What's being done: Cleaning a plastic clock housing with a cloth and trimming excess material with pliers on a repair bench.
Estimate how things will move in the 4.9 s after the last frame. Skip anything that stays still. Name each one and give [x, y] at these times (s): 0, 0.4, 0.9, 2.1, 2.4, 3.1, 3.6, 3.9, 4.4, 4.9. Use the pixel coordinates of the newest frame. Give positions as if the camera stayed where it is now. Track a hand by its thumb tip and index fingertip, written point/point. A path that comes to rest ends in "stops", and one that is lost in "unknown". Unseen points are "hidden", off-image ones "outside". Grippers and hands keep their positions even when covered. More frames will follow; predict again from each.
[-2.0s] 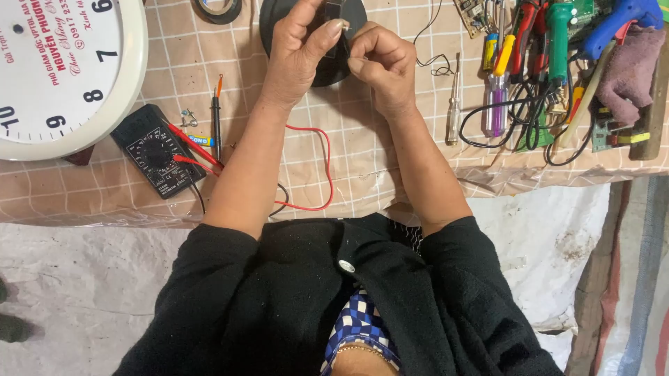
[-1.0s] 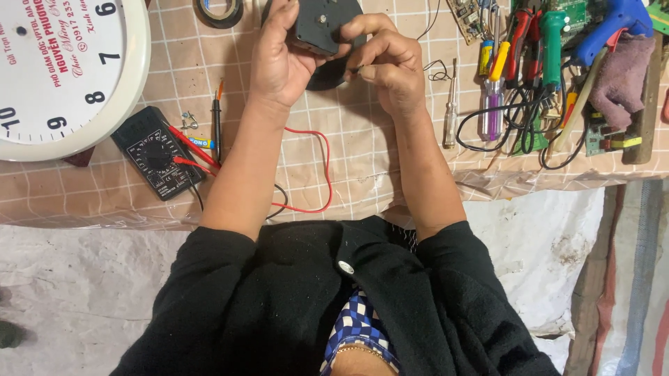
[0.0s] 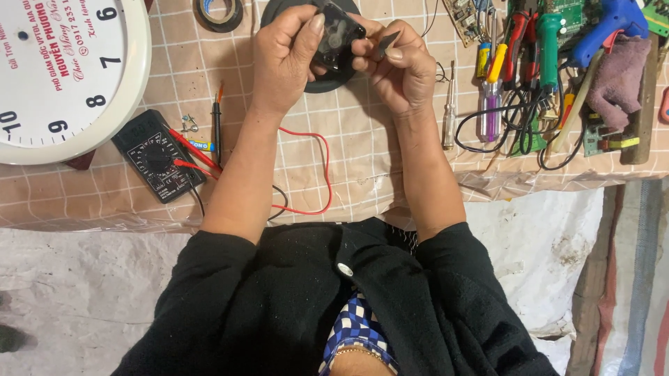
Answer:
small square black clock movement: [334, 35] [333, 35] [337, 43] [333, 33] [327, 30] [327, 28] [341, 35] [350, 48] [356, 47] [253, 15]
short strip of black tape: [386, 45] [378, 47] [376, 63] [382, 37] [379, 44] [368, 48] [369, 59] [370, 57] [369, 54] [372, 27]
left hand: [319, 20]/[328, 26] [326, 26]/[328, 10] [333, 47]/[329, 25] [323, 24]/[323, 20] [313, 22]/[329, 5] [311, 21]/[310, 21] [326, 31]/[338, 22] [337, 37]/[352, 25] [348, 41]/[364, 32] outside
right hand: [387, 57]/[384, 46] [383, 59]/[379, 52] [385, 69]/[383, 64] [387, 52]/[388, 46] [384, 55]/[385, 50] [377, 60]/[379, 55] [376, 66]/[377, 59] [378, 60]/[379, 55] [376, 57]/[378, 53] [382, 47]/[380, 42]

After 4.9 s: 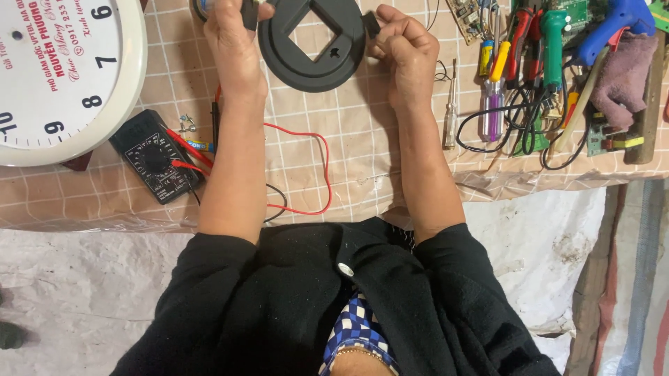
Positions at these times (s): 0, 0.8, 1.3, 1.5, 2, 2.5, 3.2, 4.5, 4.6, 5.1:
small square black clock movement: [249, 14] [237, 16] [236, 14] [232, 4] hidden hidden hidden [297, 52] stops
round black clock back cover with square hole: [311, 38] [305, 44] [316, 43] [351, 13] [362, 16] [358, 18] [359, 17] outside outside outside
short strip of black tape: [371, 24] [357, 33] [363, 29] [420, 8] [440, 7] [439, 9] [435, 14] outside outside outside
left hand: outside outside outside outside/[248, 8] [321, 56]/[298, 14] [328, 67]/[305, 16] [309, 20]/[318, 12] outside outside outside
right hand: [382, 44]/[379, 39] [367, 53]/[367, 47] [372, 44]/[375, 42] [418, 27]/[425, 27] [432, 26]/outside [431, 27]/[444, 28] [427, 32]/[431, 3] outside outside outside

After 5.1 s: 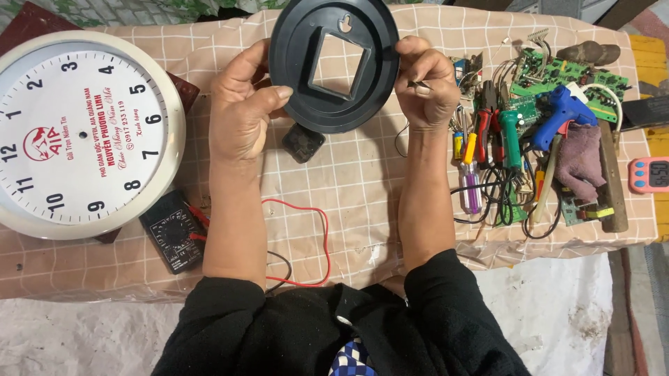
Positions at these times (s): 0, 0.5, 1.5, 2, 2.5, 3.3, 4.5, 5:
round black clock back cover with square hole: [334, 65] [330, 68] [320, 73] [317, 71] [313, 66] [315, 44] [329, 47] [328, 53]
short strip of black tape: [418, 85] [419, 94] [419, 99] [418, 95] [406, 88] [411, 63] [423, 66] [420, 57]
left hand: [288, 91]/[280, 39] [279, 92]/[273, 41] [246, 67]/[257, 50] [233, 67]/[247, 49] [237, 54]/[275, 54] [262, 56]/[271, 76] [275, 60]/[287, 77] [271, 59]/[283, 88]
right hand: [415, 87]/[414, 81] [412, 93]/[412, 87] [413, 95]/[411, 90] [410, 94]/[410, 85] [400, 89]/[400, 80] [403, 75]/[404, 67] [414, 78]/[414, 71] [413, 72]/[413, 61]

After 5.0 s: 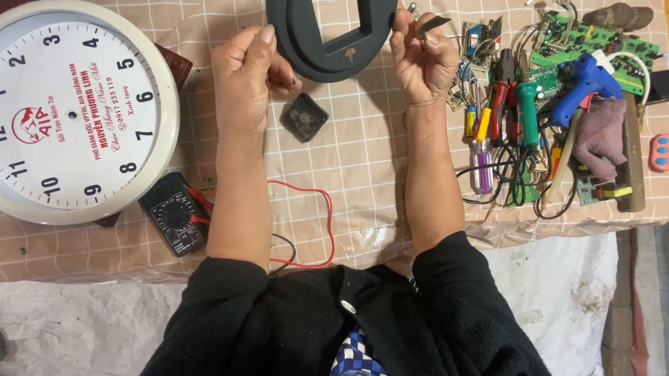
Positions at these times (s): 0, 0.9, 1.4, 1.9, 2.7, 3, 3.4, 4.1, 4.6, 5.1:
round black clock back cover with square hole: [332, 21] [315, 16] [317, 27] [323, 34] [318, 28] [316, 25] [314, 34] [310, 47] [310, 56] [309, 64]
short strip of black tape: [433, 24] [425, 45] [427, 38] [430, 32] [421, 33] [419, 35] [407, 58] [405, 62] stops
left hand: [270, 30]/[284, 63] [246, 27]/[259, 39] [247, 29]/[254, 59] [253, 31]/[257, 68] [251, 33]/[263, 53] [245, 24]/[256, 57] [227, 21]/[257, 20] [254, 58]/[256, 7] [254, 39]/[255, 1] [242, 29]/[252, 2]
right hand: [424, 42]/[425, 30] [415, 54]/[414, 43] [418, 50]/[416, 37] [422, 47]/[416, 15] [415, 47]/[414, 35] [412, 48]/[411, 42] [404, 62]/[402, 53] [400, 65]/[398, 57] stops

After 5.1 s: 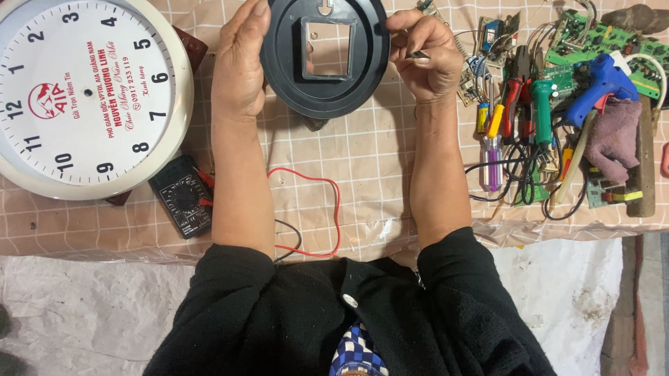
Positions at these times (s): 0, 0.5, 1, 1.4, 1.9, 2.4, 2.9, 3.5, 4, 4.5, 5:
round black clock back cover with square hole: [325, 50] [326, 54] [325, 58] [327, 67] [333, 76] [345, 96] [344, 97] [343, 98] [339, 97] [343, 105] [342, 104]
short strip of black tape: [417, 55] [416, 53] [415, 57] [410, 51] [389, 40] [366, 55] [353, 53] [349, 54] [341, 53] [345, 60] [340, 58]
left hand: [261, 11]/outside [267, 9]/outside [292, 21]/[294, 1] [295, 20]/[302, 6] [281, 12]/[318, 33] [325, 33]/[342, 52] [345, 64]/[348, 56] [336, 52]/[338, 60] [327, 49]/[330, 62] [333, 58]/[338, 64] [325, 57]/[335, 64]
right hand: [415, 59]/[411, 49] [414, 58]/[411, 49] [412, 60]/[410, 50] [405, 56]/[407, 48] [398, 48]/[400, 40] [369, 62]/[371, 60] [365, 57]/[371, 61] [366, 56]/[371, 61] [352, 56]/[362, 42] [349, 49]/[357, 55] [351, 54]/[351, 53]

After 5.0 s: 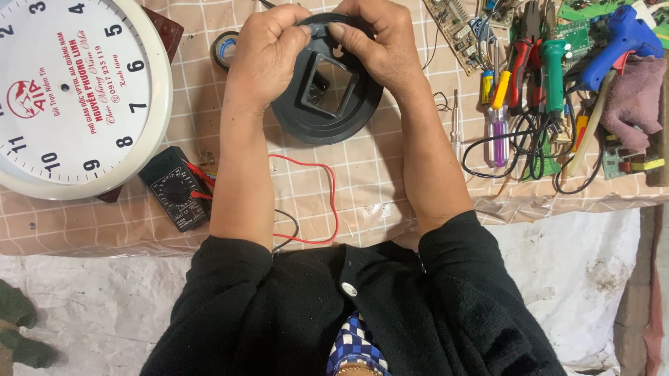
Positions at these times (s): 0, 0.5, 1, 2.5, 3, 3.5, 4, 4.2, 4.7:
round black clock back cover with square hole: [327, 82] [328, 84] [325, 84] [315, 97] [363, 104] [395, 115] [389, 113] [388, 113] [381, 128]
short strip of black tape: [321, 31] [328, 30] [329, 31] hidden hidden hidden [404, 67] [404, 69] [397, 86]
left hand: [305, 31]/[316, 39] [322, 45]/[320, 43] [312, 45]/[318, 45] [290, 67]/[301, 41] [347, 65]/[358, 49] [400, 65]/[400, 66] [373, 64]/[385, 63] [365, 65]/[378, 59] [377, 83]/[373, 85]
right hand: [331, 26]/[332, 25] [344, 25]/[331, 16] [332, 38]/[333, 14] [311, 40]/[327, 46] [408, 78]/[407, 46] [443, 94]/[439, 82] [435, 92]/[432, 78] [434, 92]/[431, 78] [421, 101]/[417, 90]

